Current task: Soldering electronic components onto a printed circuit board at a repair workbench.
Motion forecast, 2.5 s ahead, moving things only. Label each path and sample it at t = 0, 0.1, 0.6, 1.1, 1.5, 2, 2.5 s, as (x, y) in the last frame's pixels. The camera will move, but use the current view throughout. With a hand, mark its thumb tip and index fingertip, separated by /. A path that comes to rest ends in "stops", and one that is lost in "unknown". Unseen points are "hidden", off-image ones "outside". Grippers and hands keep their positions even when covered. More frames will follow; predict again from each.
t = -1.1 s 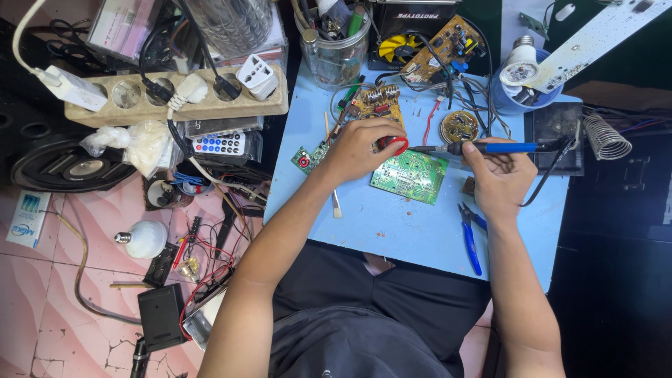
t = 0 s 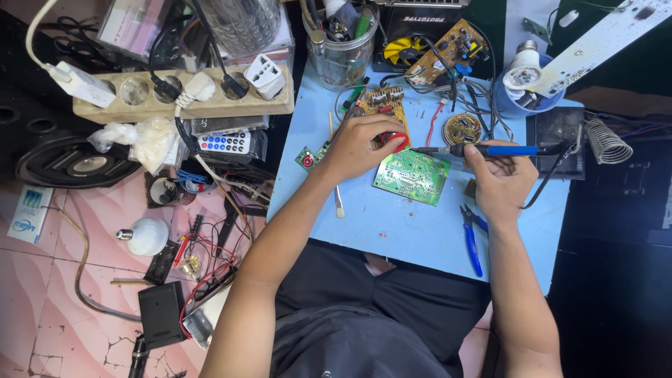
blue soldering iron: (496, 150) (496, 152) (498, 151) (512, 148) stops
red solder wire spool: (395, 142) (395, 143) (397, 138) (401, 134) (409, 148) (412, 144) (403, 146)
left hand: (402, 138)/(406, 133) (402, 138)/(406, 134) (401, 132)/(408, 129) (402, 136)/(409, 119) (412, 153)/(416, 137) (409, 142)/(419, 130) (401, 144)/(411, 137)
right hand: (469, 147)/(480, 145) (470, 147)/(480, 145) (473, 145)/(482, 143) (489, 142)/(496, 140) (494, 147)/(503, 144) stops

